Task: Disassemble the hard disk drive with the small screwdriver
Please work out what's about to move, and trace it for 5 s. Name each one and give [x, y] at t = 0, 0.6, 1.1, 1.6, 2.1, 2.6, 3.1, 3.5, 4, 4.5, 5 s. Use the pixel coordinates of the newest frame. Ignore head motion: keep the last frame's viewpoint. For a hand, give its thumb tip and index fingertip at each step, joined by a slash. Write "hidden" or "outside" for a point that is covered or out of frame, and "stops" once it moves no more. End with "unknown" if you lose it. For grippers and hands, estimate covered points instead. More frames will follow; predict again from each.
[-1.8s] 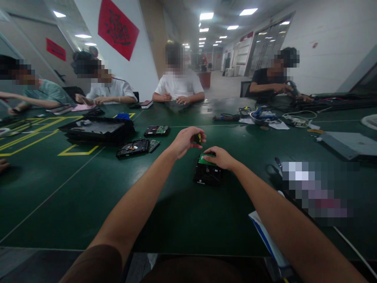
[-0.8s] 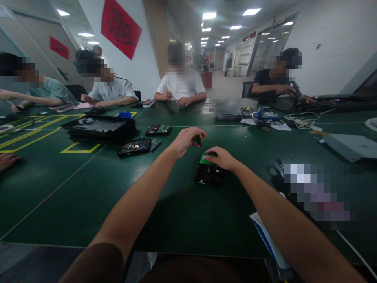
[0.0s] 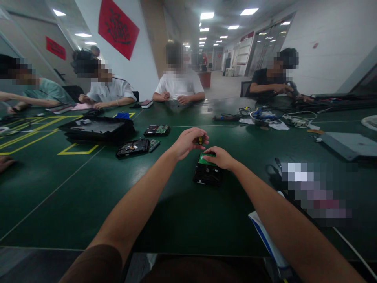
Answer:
left hand: [204, 133]/[206, 134] [203, 134]/[204, 135] [200, 131]/[203, 134] [200, 130]/[202, 133] [196, 128]/[200, 131] [202, 127]/[203, 131] [204, 129]/[205, 133] [204, 130]/[207, 132] [201, 131]/[204, 134] stops

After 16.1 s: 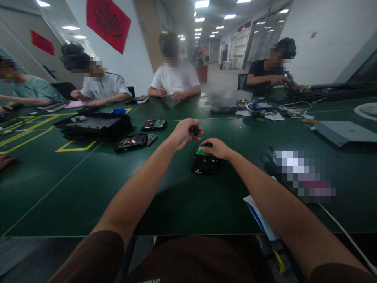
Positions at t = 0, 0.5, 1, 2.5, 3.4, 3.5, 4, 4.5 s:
left hand: [198, 121]/[200, 123] [200, 123]/[201, 124] [199, 123]/[200, 124] [203, 119]/[198, 125] [202, 118]/[199, 123] [203, 117]/[200, 123] [203, 114]/[203, 121] [201, 117]/[203, 121]

